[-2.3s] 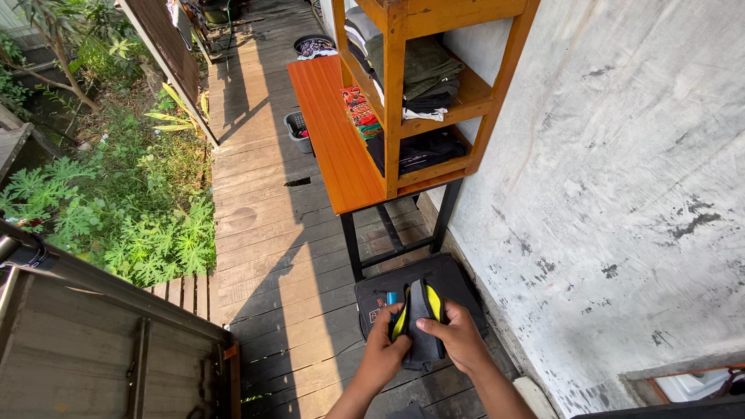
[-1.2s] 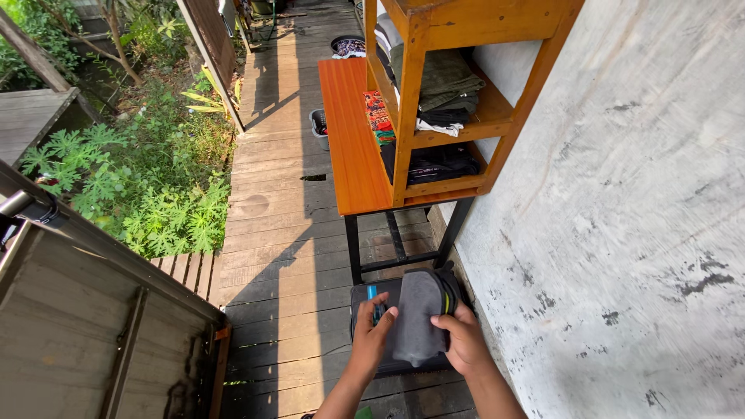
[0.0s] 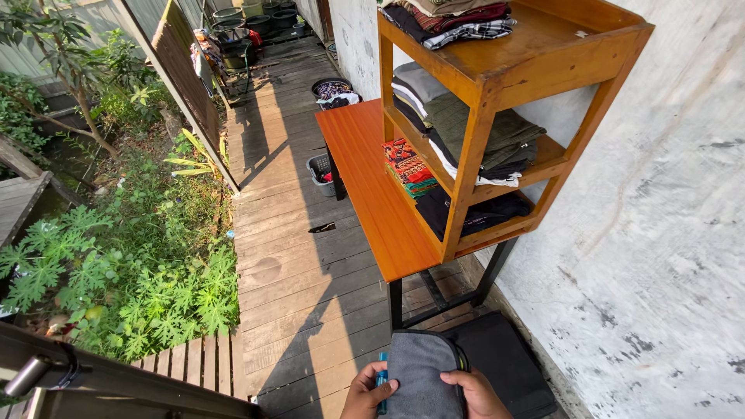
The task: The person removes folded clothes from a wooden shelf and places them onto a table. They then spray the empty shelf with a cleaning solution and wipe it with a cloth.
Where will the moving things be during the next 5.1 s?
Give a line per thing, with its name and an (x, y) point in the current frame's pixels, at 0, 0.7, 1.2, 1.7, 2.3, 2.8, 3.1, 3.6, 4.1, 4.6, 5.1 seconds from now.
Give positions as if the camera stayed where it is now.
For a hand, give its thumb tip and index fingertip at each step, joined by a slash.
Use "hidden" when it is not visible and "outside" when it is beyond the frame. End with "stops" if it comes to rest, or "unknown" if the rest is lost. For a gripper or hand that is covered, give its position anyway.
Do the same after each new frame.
gray and yellow cleaning cloth: (424, 375) (434, 277) (408, 237) (378, 195) (382, 185) (383, 176) (372, 181) (361, 178) (368, 177) (388, 243) (403, 253)
small blue spray bottle: (382, 382) (352, 278) (339, 244) (283, 194) (321, 165) (337, 139) (342, 129) (349, 131) (356, 140) (367, 157) (385, 174)
left hand: (395, 380)/(392, 368) (353, 274)/(344, 251) (343, 240)/(341, 229) (285, 177)/(290, 184) (330, 151)/(328, 158) (343, 127)/(338, 135) (350, 119)/(342, 125) (356, 123)/(348, 128) (363, 132)/(357, 138) (363, 152)/(370, 154) (380, 172)/(389, 171)
right hand: (445, 373)/(433, 363) (453, 261)/(443, 266) (418, 211)/(414, 221) (380, 166)/(383, 177) (382, 154)/(381, 161) (381, 140)/(383, 152) (372, 145)/(372, 160) (359, 143)/(361, 151) (364, 145)/(367, 150) (387, 210)/(394, 214) (384, 216)/(402, 222)

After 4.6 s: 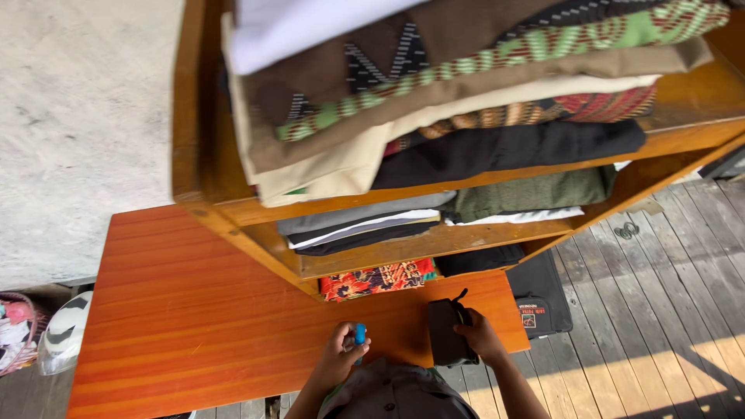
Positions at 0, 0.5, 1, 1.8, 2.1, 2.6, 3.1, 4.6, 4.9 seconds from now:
gray and yellow cleaning cloth: (451, 332) (484, 317) (477, 316) stops
small blue spray bottle: (359, 336) (431, 316) (456, 330) (479, 317) (474, 315) (472, 316) (461, 324) stops
stack of folded clothes with white top: (442, 76) (442, 76) (442, 76) (442, 76) (442, 76) (442, 76) (442, 76) outside outside
left hand: (365, 344)/(361, 331) (435, 326)/(438, 311) (450, 340)/(450, 321) (386, 339)/(385, 334) (388, 338)/(386, 333) (377, 333)/(377, 325) (326, 315)/(330, 310) (219, 2)/(249, 36) outside
right hand: (454, 326)/(453, 317) (476, 335)/(484, 311) (448, 342)/(447, 330) (474, 329)/(487, 321) (474, 328)/(480, 317) (479, 319)/(488, 308) (487, 284)/(486, 274) outside outside

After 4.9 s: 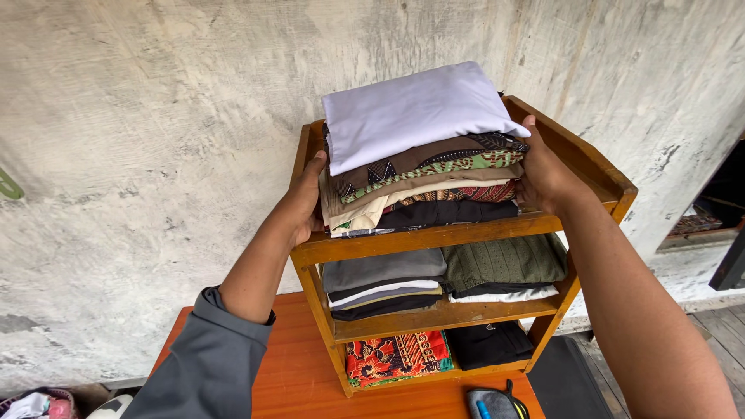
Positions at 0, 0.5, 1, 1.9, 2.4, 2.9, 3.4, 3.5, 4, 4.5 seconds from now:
stack of folded clothes with white top: (421, 142) (416, 140) (406, 146) (241, 204) (176, 377) (235, 418) outside outside outside (202, 369)
left hand: (322, 153)/(332, 169) (323, 156)/(338, 160) (317, 166)/(320, 165) (34, 271)/(70, 254) outside/(73, 410) outside outside outside outside (142, 391)/(143, 402)
right hand: (530, 117)/(496, 144) (503, 122)/(482, 139) (493, 122)/(463, 138) (357, 186)/(341, 184) (237, 373)/(236, 357) outside/(279, 412) outside outside outside (220, 376)/(224, 389)

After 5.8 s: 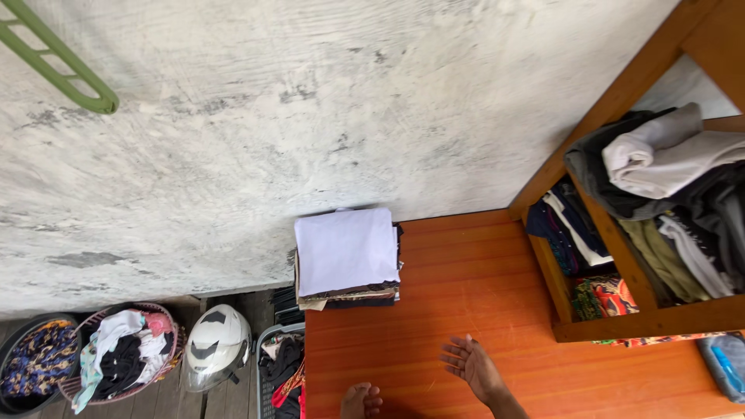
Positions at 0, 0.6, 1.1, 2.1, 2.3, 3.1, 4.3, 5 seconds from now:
left hand: (366, 373)/(372, 375) (577, 394)/(578, 390) (623, 406)/(622, 401) outside outside outside outside outside
right hand: (472, 335)/(451, 338) (718, 402)/(661, 385) outside outside outside outside outside outside

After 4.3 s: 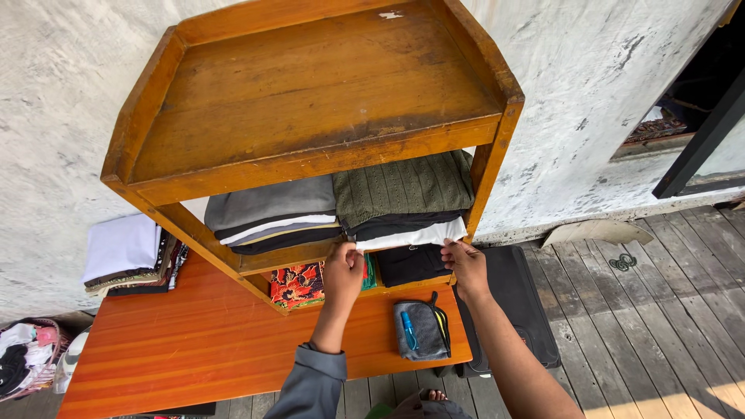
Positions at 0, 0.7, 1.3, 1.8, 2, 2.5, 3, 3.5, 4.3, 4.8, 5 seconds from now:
stack of folded clothes with olive top: (403, 200) (402, 202) (404, 210) (408, 213) (403, 214) (402, 221) (407, 255) (425, 317) outside outside outside
left hand: (360, 252)/(355, 249) (420, 226)/(425, 190) (410, 242)/(421, 215) (401, 260)/(387, 242) (358, 269)/(359, 263) (360, 260)/(395, 252) (374, 245)/(403, 236) (363, 308)/(386, 302) outside outside outside
right hand: (447, 241)/(443, 246) (448, 227)/(448, 230) (444, 267)/(440, 265) (496, 223)/(467, 220) (474, 220)/(464, 223) (452, 241)/(449, 241) (443, 309)/(443, 297) (479, 357)/(481, 345) (373, 388)/(371, 374) (267, 404)/(274, 389) (255, 403)/(263, 387)

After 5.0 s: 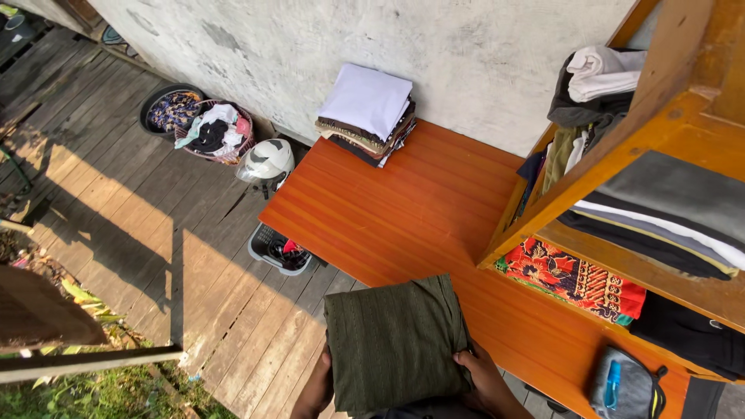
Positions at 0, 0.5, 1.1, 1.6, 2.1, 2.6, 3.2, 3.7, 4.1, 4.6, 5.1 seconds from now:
stack of folded clothes with olive top: (397, 345) (402, 271) (416, 229) (448, 141) (440, 150) (448, 150) stops
left hand: (324, 353)/(338, 334) (355, 253)/(354, 250) (374, 205)/(381, 208) (403, 114)/(412, 111) (391, 146)/(390, 149) (389, 222)/(395, 231) (466, 217)/(479, 216) (548, 303)/(561, 287) (590, 315)/(580, 260) (561, 326)/(570, 300) (618, 338)/(622, 312)
right hand: (459, 356)/(457, 337) (452, 290)/(456, 284) (455, 253)/(456, 252) (480, 164)/(495, 161) (469, 183)/(472, 189) (457, 223)/(457, 223) (551, 282)/(553, 262) (712, 372)/(707, 344) (718, 374)/(734, 351) (728, 306)/outside (741, 296)/outside

